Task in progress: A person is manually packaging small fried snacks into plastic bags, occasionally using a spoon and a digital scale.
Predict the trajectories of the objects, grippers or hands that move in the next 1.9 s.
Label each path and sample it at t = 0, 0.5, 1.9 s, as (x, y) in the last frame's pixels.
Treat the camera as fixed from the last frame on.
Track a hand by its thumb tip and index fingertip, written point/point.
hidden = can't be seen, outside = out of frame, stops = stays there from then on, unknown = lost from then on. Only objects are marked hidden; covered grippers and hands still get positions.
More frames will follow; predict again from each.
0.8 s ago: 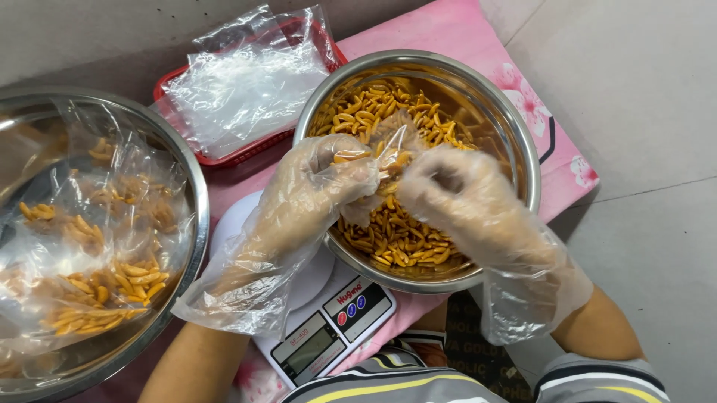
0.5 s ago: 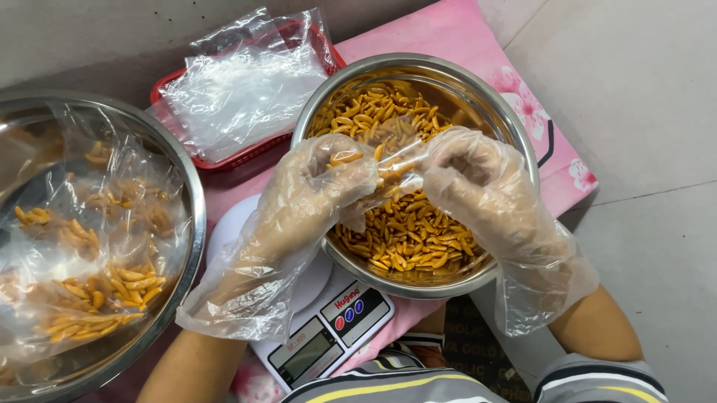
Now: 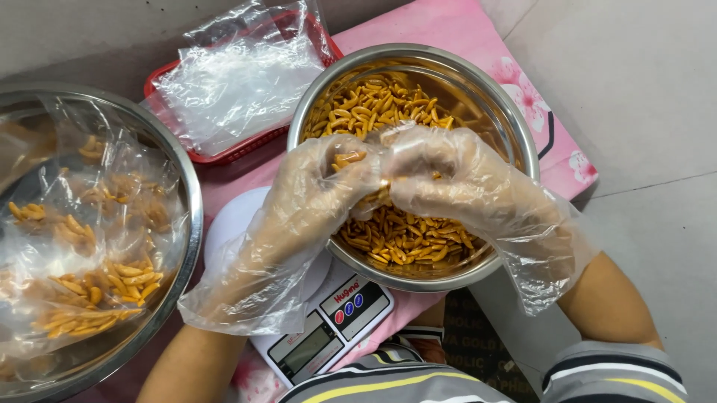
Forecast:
small clear plastic bag of fried snacks: (374, 179) (375, 184) (399, 146)
left hand: (378, 167)/(373, 176) (379, 169)/(374, 171) (384, 173)/(391, 171)
right hand: (394, 191)/(379, 179) (393, 218)/(401, 219) (420, 110)/(418, 106)

